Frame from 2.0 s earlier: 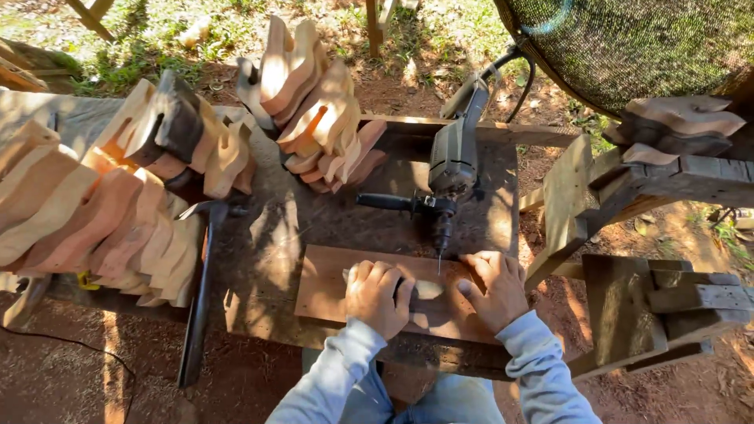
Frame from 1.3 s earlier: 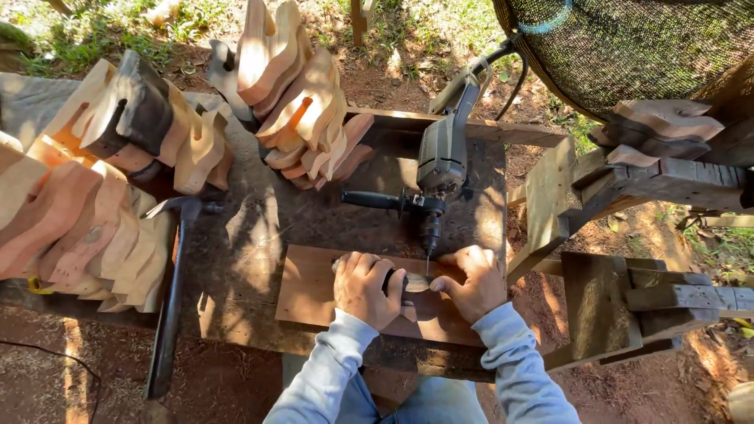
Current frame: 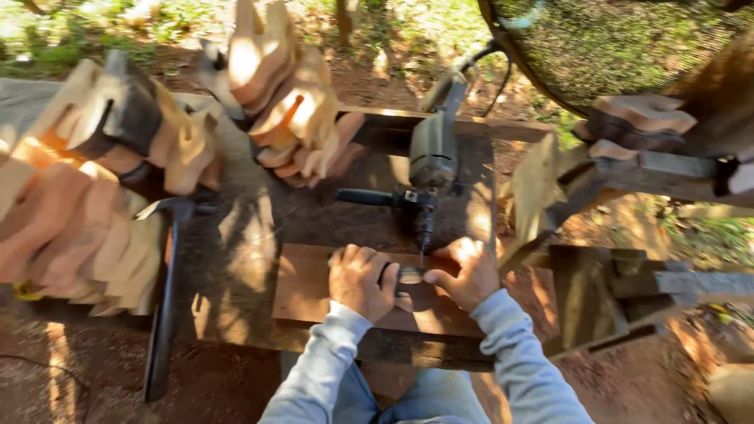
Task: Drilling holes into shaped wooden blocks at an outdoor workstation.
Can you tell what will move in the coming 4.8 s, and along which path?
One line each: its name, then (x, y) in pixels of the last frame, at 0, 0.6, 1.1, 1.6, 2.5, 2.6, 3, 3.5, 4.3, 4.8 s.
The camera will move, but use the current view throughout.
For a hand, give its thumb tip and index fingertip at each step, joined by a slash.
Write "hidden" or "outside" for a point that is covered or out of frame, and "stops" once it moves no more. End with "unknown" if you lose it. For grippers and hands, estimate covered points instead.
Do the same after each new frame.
dark grey shaped wooden block: (386, 272) (383, 270) (385, 268) (380, 276) (385, 262) (385, 262) (381, 279) (385, 262) (376, 287) (371, 317)
left hand: (397, 267)/(388, 263) (390, 257)/(380, 257) (390, 255)/(382, 256) (389, 266)/(382, 264) (387, 250)/(381, 252) (388, 250)/(382, 252) (388, 268)/(383, 270) (385, 250)/(382, 253) (380, 274)/(376, 277) (325, 307)/(354, 303)
right hand: (424, 280)/(436, 255) (418, 272)/(431, 256) (419, 271)/(431, 257) (415, 284)/(429, 255) (421, 265)/(431, 257) (421, 266)/(431, 256) (416, 289)/(431, 254) (419, 265)/(431, 258) (448, 256)/(452, 241) (360, 375)/(388, 308)

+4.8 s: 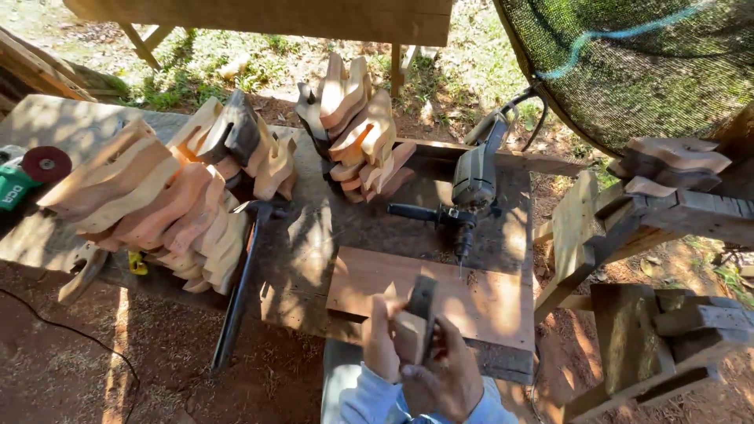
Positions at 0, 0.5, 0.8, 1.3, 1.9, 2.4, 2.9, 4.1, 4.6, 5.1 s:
dark grey shaped wooden block: (415, 320) (421, 287) (427, 283) (422, 282) (421, 281) (418, 278) (418, 275) (415, 282) (418, 272) (418, 273)
left hand: (375, 306)/(399, 307) (421, 289)/(418, 275) (427, 282)/(421, 275) (423, 281)/(418, 272) (421, 278)/(418, 268) (429, 274)/(422, 269) (429, 266)/(422, 270) (428, 272)/(421, 274) (427, 260)/(420, 264) (429, 261)/(422, 263)
right hand: (403, 371)/(429, 315) (480, 304)/(494, 277) (466, 292)/(476, 263) (455, 295)/(467, 267) (450, 291)/(466, 272) (449, 291)/(465, 272) (450, 289)/(466, 269) (449, 294)/(465, 268) (451, 280)/(465, 270) (452, 284)/(468, 270)

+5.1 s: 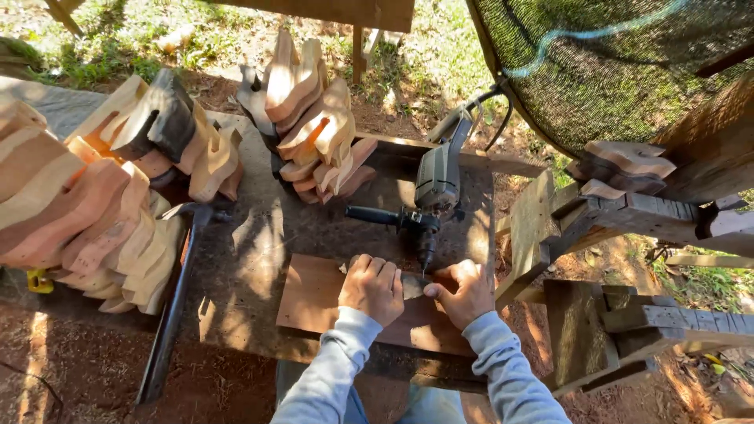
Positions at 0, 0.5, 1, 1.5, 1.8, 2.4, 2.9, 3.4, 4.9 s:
right hand: (421, 290)/(438, 274) (420, 298)/(437, 272) (424, 285)/(440, 273) (423, 311)/(439, 271) (422, 293)/(440, 275) (423, 285)/(438, 275) (420, 305)/(439, 275) (424, 284)/(441, 279) (423, 277)/(440, 272)

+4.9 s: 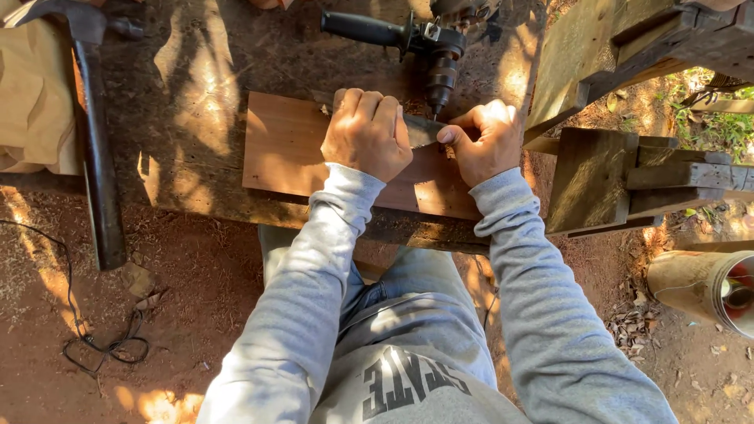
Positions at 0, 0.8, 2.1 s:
dark grey shaped wooden block: (389, 125) (390, 126) (371, 237)
left hand: (397, 108)/(391, 112) (399, 111)/(392, 113) (336, 215)/(341, 230)
right hand: (431, 133)/(453, 127) (430, 136)/(454, 128) (449, 239)/(474, 199)

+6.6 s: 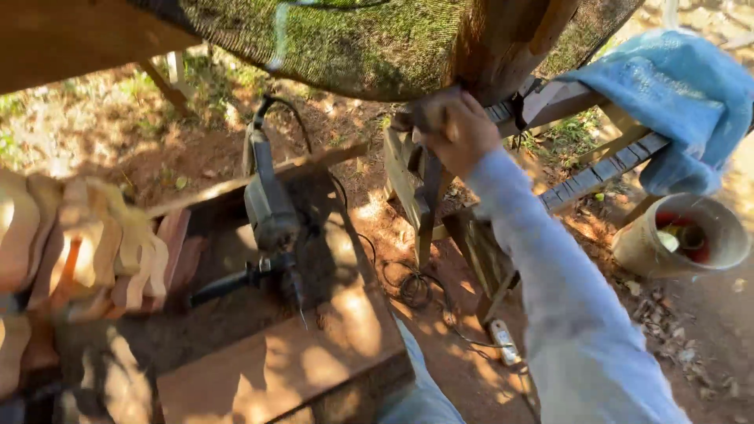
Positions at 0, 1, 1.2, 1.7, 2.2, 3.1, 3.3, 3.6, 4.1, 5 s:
pinkish shaped wooden block: (431, 111) outside stops
grey and tan shaped wooden block: hidden (250, 346) (255, 337) (261, 331) (260, 328) (253, 330) (249, 327) (248, 328) (244, 335) (243, 339)
right hand: (420, 141)/(434, 122) (318, 332)/(317, 276) (314, 326)/(313, 273) (299, 325)/(311, 278) (299, 317)/(311, 281) (297, 321)/(312, 279) (296, 312)/(312, 281) (295, 314)/(311, 285) (292, 320)/(307, 283) (290, 327)/(304, 286)

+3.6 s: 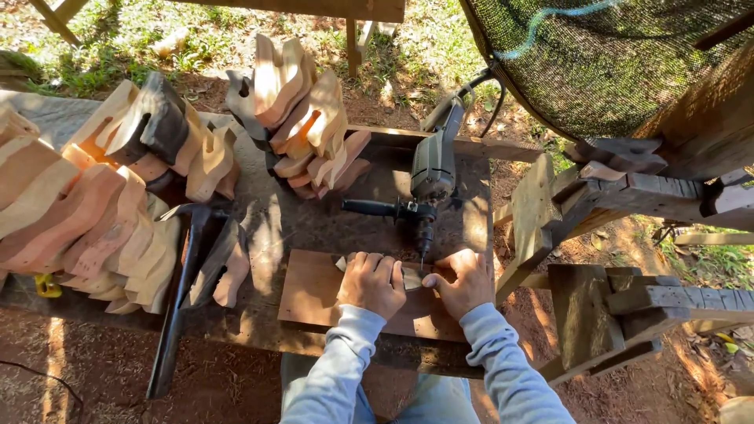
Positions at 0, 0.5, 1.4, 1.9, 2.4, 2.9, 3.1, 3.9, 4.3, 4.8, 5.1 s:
left hand: (402, 263)/(393, 266) (405, 282)/(392, 266) (399, 273)/(391, 263) (396, 264)/(390, 259) (404, 274)/(391, 260) (403, 276)/(390, 268) (400, 265)/(390, 265) (398, 258)/(391, 263) (396, 270)/(389, 269) (396, 255)/(390, 259) (396, 255)/(389, 260)

